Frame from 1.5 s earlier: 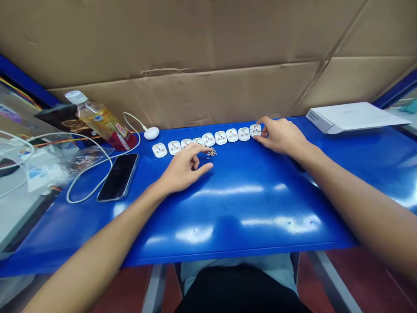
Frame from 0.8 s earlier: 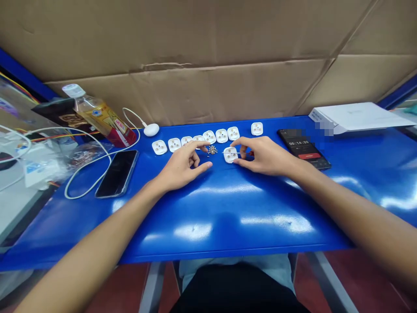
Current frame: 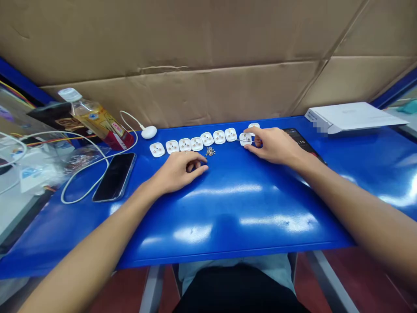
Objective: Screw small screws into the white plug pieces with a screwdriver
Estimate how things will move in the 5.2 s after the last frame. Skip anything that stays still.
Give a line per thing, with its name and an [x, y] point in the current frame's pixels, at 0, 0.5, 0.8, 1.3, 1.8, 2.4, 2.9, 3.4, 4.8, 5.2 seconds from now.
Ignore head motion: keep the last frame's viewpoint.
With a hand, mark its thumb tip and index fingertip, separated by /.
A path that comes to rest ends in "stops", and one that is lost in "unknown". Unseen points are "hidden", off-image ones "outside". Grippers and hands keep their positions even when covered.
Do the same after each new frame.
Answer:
white plug piece: [246, 138] [241, 131] stops
left hand: [208, 168]/[208, 165] [216, 192]/[222, 172] [220, 201]/[228, 173] [220, 216]/[227, 169] [227, 208]/[223, 166] [226, 204]/[223, 166] [229, 206]/[223, 166] stops
right hand: [247, 146]/[244, 134] [241, 152]/[241, 153] [244, 153]/[247, 153] [225, 205]/[217, 159] [223, 204]/[218, 158] [215, 197]/[216, 157] [218, 204]/[217, 162] stops

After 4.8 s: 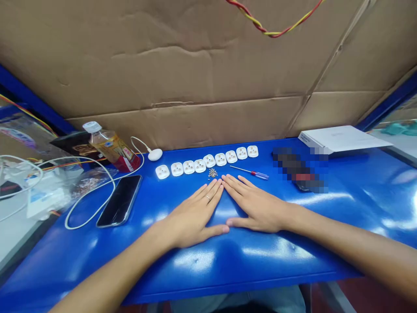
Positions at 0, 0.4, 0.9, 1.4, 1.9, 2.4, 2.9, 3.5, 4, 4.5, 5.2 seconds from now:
white plug piece: [162, 171] [162, 171] [162, 171] [162, 171] [162, 171] [162, 171] [162, 171] [170, 184] [199, 192] [205, 192] [206, 194]
red-handled screwdriver: [251, 172] [251, 172] [251, 172] [251, 172] [251, 172] [251, 172] [251, 172] [243, 175] [229, 182] [230, 180] [233, 188]
left hand: [232, 231]/[224, 187] [233, 231]/[226, 188] [232, 231]/[225, 187] [231, 230]/[225, 186] [231, 231]/[224, 187] [229, 231]/[223, 187] [177, 167]/[174, 155] [176, 184]/[174, 178] [200, 199]/[201, 184] [208, 199]/[207, 184] [207, 182]/[206, 181]
right hand: [225, 228]/[220, 183] [225, 229]/[219, 183] [224, 228]/[220, 182] [224, 227]/[220, 183] [226, 226]/[219, 184] [226, 227]/[220, 184] [240, 179]/[237, 170] [250, 177]/[245, 173] [238, 185]/[229, 178] [238, 183]/[228, 176] [242, 191]/[228, 182]

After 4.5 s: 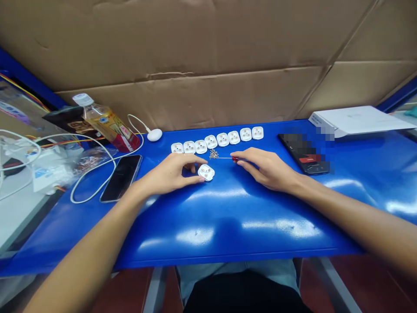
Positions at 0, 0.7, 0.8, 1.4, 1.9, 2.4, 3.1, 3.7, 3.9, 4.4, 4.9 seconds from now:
white plug piece: [206, 172] [206, 173] [206, 173] [206, 173] [206, 173] [208, 174] [208, 173] [212, 173] [212, 173] [214, 175] [214, 176]
red-handled screwdriver: [233, 158] [235, 163] [235, 163] [236, 168] [240, 171] [237, 174] [236, 175] [241, 175] [241, 173] stops
left hand: [208, 179]/[208, 165] [208, 161]/[207, 161] [207, 161]/[206, 161] [209, 170]/[211, 170] [217, 182]/[219, 163] [211, 183]/[211, 169] [211, 183]/[211, 170] [215, 182]/[218, 164] [215, 182]/[219, 164] [216, 183]/[219, 166] [218, 185]/[220, 167]
right hand: [240, 164]/[230, 157] [244, 171]/[230, 161] [244, 171]/[231, 162] [243, 174]/[232, 165] [243, 176]/[241, 171] [239, 180]/[235, 174] [239, 181]/[235, 175] [244, 176]/[244, 175] [244, 175]/[244, 170] [244, 171]/[242, 168] [245, 173]/[242, 167]

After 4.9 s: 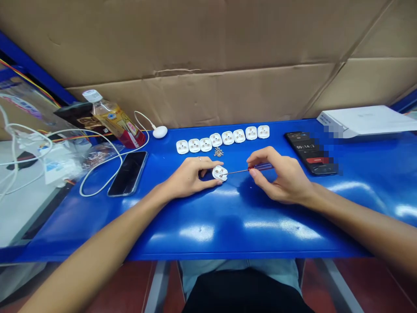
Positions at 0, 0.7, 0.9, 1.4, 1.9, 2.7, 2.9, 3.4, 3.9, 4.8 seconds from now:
left hand: [223, 183]/[226, 165] [224, 182]/[226, 165] [223, 183]/[227, 163] [223, 174]/[227, 169] [221, 172]/[226, 166] [223, 177]/[221, 172] [222, 177]/[220, 174] [223, 176]/[223, 173] [225, 183]/[226, 156] [223, 182]/[223, 165]
right hand: [251, 171]/[249, 165] [250, 173]/[248, 170] [250, 172]/[249, 169] [255, 176]/[247, 175] [256, 175]/[247, 175] [253, 181]/[246, 181] [253, 181]/[244, 181] [255, 177]/[249, 175] [256, 173]/[250, 171] [254, 176]/[252, 180]

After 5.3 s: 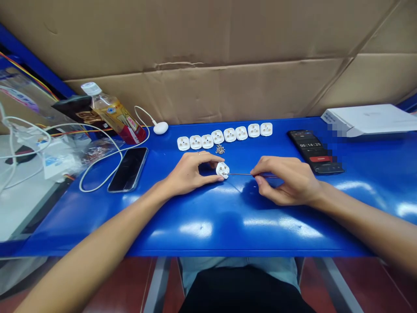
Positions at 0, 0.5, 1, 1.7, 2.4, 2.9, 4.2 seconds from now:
red-handled screwdriver: [253, 175] [251, 173] [246, 169] [234, 173] [234, 172] stops
right hand: [258, 178]/[253, 178] [257, 179]/[250, 180] [248, 172]/[245, 169] [241, 174]/[242, 181] [237, 175]/[243, 181] [239, 174]/[242, 179] [235, 174]/[244, 176]

